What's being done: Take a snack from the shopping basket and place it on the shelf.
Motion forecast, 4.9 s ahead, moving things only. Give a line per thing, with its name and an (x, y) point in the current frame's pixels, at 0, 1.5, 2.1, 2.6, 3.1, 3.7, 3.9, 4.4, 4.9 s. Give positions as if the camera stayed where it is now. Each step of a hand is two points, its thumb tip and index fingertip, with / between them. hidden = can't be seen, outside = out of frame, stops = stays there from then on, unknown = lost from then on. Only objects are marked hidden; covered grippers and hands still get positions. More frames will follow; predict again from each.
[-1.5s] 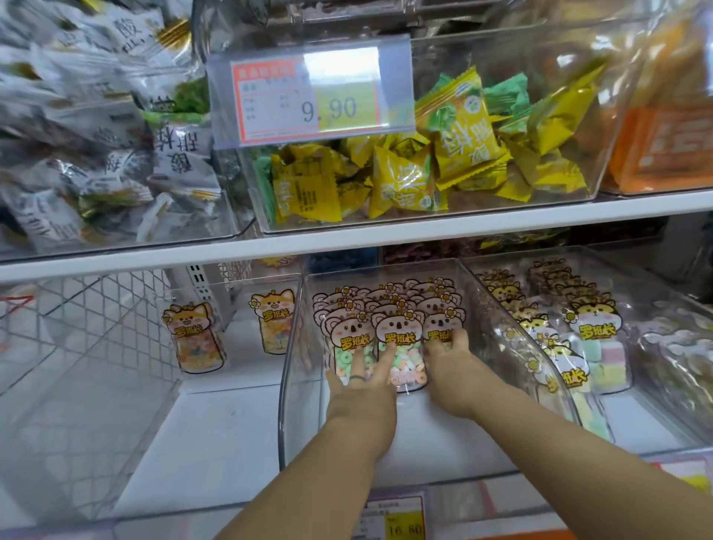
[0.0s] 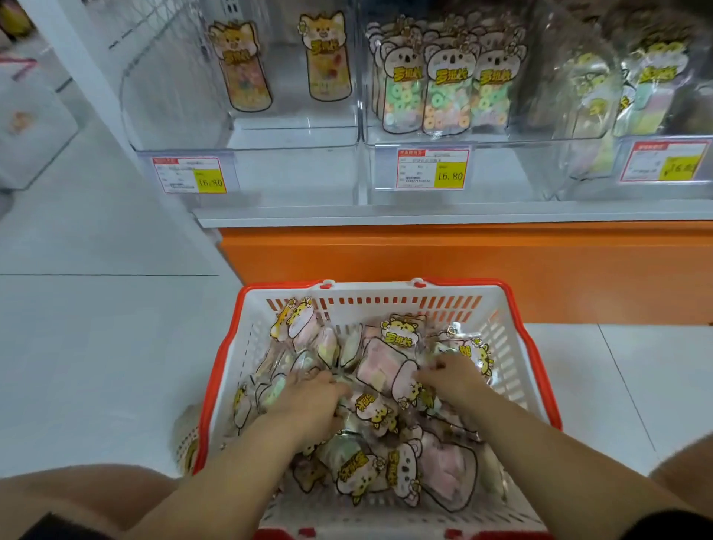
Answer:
green marshmallow packet with yellow cartoon top: hidden (430, 280) (541, 233) (663, 182) outside (692, 111) (671, 109) (648, 118) (639, 118)
pink marshmallow packet with yellow cartoon top: (389, 371) (563, 251) (603, 268) (684, 125) (665, 104) (618, 140) (605, 97) stops
left hand: (338, 421)/(353, 391) (438, 256)/(440, 237) (628, 272)/(554, 157) (682, 147)/(618, 106) outside (643, 104)/(664, 94) (596, 148)/(620, 172) (589, 142)/(594, 153) (568, 135)/(569, 150)
right hand: (417, 377)/(429, 380) (567, 211)/(577, 212) (708, 184)/(600, 193) outside/(703, 110) outside outside outside (665, 121)/(682, 81) (665, 138)/(649, 125)

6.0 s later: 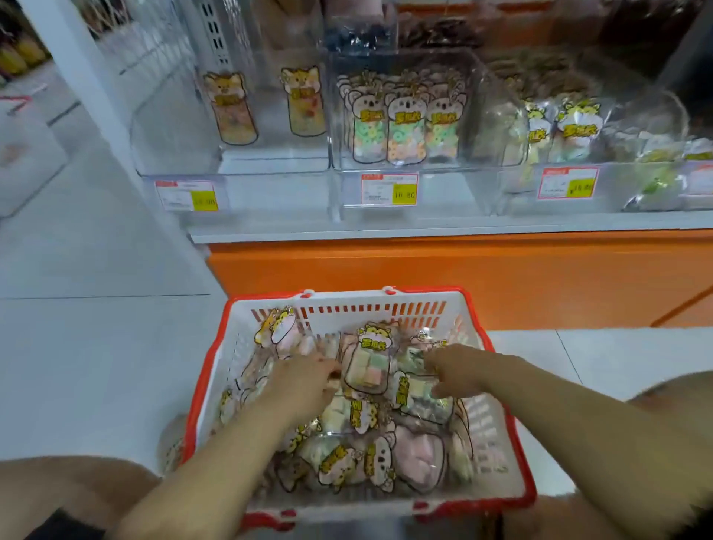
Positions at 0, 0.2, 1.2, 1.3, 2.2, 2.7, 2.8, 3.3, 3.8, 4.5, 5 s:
pastel marshmallow packet with yellow cartoon top: hidden hidden (331, 329) (313, 337) (340, 310) (451, 211) (486, 177) (578, 105) (517, 139) (515, 127) (530, 175)
multicolor marshmallow packet with yellow cartoon top: (370, 359) (370, 359) (370, 359) (357, 352) (373, 308) (504, 207) (546, 172) (642, 87) (604, 136) (579, 151) (584, 150)
left hand: (335, 386)/(344, 367) (302, 418)/(326, 391) (328, 321)/(331, 336) (304, 329)/(306, 342) (342, 295)/(346, 314) (492, 216)/(471, 219) (533, 181)/(521, 174) (600, 99)/(583, 76) (556, 158)/(554, 151) (564, 134)/(567, 102) (568, 146)/(585, 107)
right hand: (428, 394)/(427, 372) (426, 405)/(427, 372) (367, 332)/(365, 348) (375, 347)/(378, 364) (401, 320)/(398, 317) (503, 209)/(524, 181) (537, 168)/(571, 142) (648, 71)/(693, 17) (617, 140)/(609, 114) (593, 172)/(582, 171) (575, 164)/(574, 179)

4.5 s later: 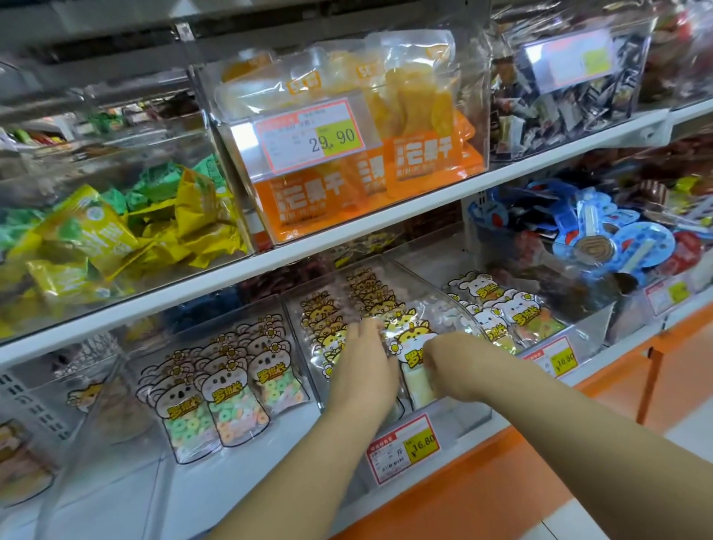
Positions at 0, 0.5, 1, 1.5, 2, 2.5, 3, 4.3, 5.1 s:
pastel marshmallow packet with yellow cartoon top: (343, 362) (384, 403) (351, 365) (352, 365) (351, 365) (371, 381) stops
left hand: (391, 355)/(380, 321) (404, 361)/(400, 315) (382, 386)/(403, 384) (393, 394)/(417, 391) (393, 388)/(420, 382) outside outside outside outside
right hand: (443, 376)/(436, 371) (420, 377)/(433, 384) (420, 376)/(431, 386) (423, 380)/(442, 391) (447, 378)/(446, 379) outside outside outside outside

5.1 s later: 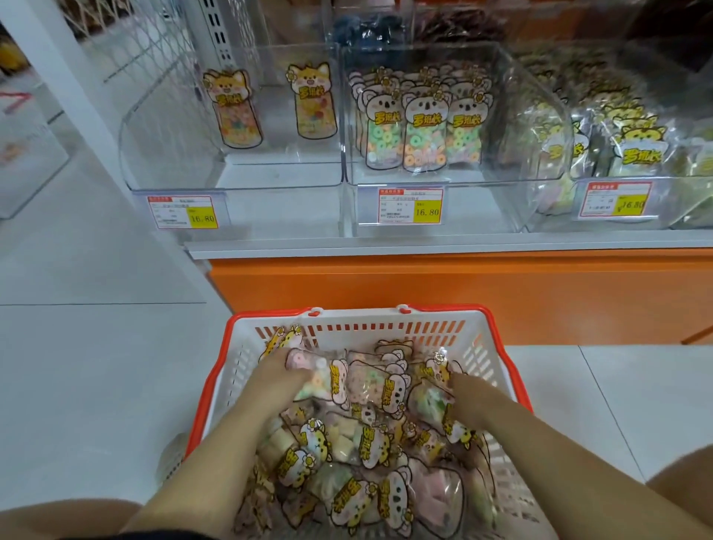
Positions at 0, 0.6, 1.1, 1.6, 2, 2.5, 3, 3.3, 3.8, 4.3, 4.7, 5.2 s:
koala packet of ring candy: (316, 376) (312, 353) (311, 336) (382, 370) (385, 404) (387, 410) (346, 223) (321, 161) (296, 136) (305, 143) (340, 128) (393, 137)
koala packet of ring candy: (377, 386) (368, 384) (389, 352) (446, 358) (428, 373) (415, 348) (367, 153) (323, 82) (288, 65) (296, 74) (354, 55) (476, 108)
koala packet of ring candy: hidden hidden (382, 343) (436, 262) (429, 268) (425, 350) (508, 124) (428, 146) (395, 167) (389, 158) (400, 176) (400, 176)
left hand: (313, 372)/(302, 345) (304, 377)/(304, 358) (298, 337)/(313, 335) (376, 339)/(389, 341) (410, 371)/(383, 346) (417, 381)/(405, 365) (333, 175)/(354, 182) (304, 119)/(328, 120) (277, 91)/(305, 91) (284, 98)/(310, 95) (336, 79)/(345, 74) (385, 114)/(404, 108)
right hand: (459, 409)/(456, 396) (385, 396)/(409, 364) (421, 333)/(410, 332) (477, 266)/(475, 260) (493, 258)/(487, 247) (444, 296)/(434, 283) (607, 45)/(600, 35) (444, 88)/(435, 86) (392, 144)/(415, 110) (405, 173)/(389, 170) (411, 112)/(408, 109) (480, 108)/(496, 71)

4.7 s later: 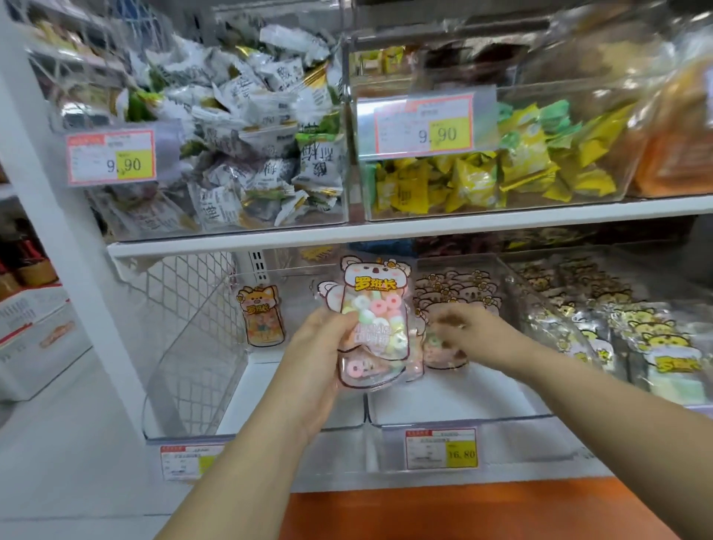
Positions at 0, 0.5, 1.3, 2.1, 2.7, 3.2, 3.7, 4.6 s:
koala packet of ring candy: (363, 363) (411, 346) (427, 357) (444, 343) (440, 347) (437, 347) (438, 345) (442, 340)
koala packet of ring candy: (374, 308) (487, 325) (485, 345) (488, 336) stops
koala packet of ring candy: (412, 351) (412, 351) (412, 351) (412, 351) (380, 337) (387, 366) (388, 363) (386, 340)
left hand: (358, 322)/(366, 315) (403, 325)/(421, 320) (403, 358)/(418, 340) (439, 352)/(415, 301) (410, 370)/(408, 357) (387, 351)/(406, 291) (387, 339)/(399, 290) (413, 403)/(439, 368)
right hand: (428, 326)/(424, 319) (494, 323)/(502, 288) (509, 336)/(495, 309) (477, 383)/(456, 361) (474, 376)/(444, 365) (444, 378)/(421, 355) (443, 381)/(423, 353) (476, 371)/(455, 358)

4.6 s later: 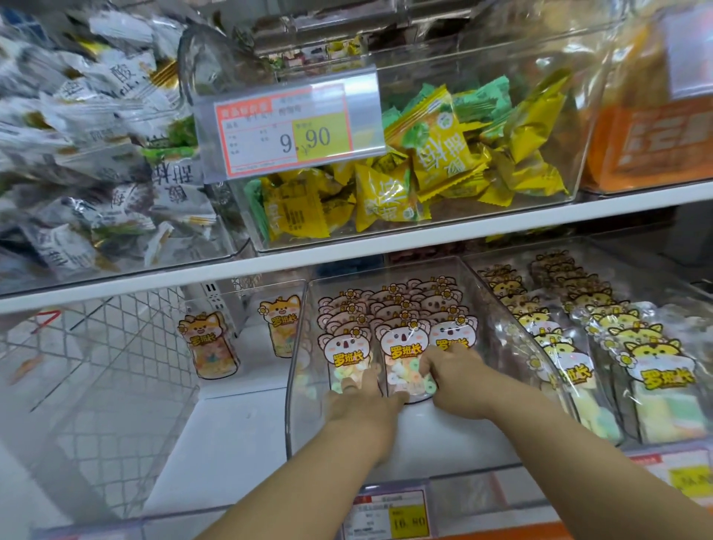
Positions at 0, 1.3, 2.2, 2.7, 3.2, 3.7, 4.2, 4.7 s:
left hand: (373, 438)/(405, 393) (385, 512)/(407, 469) outside outside outside outside outside outside
right hand: (444, 394)/(420, 381) (439, 510)/(424, 487) outside outside outside outside outside outside

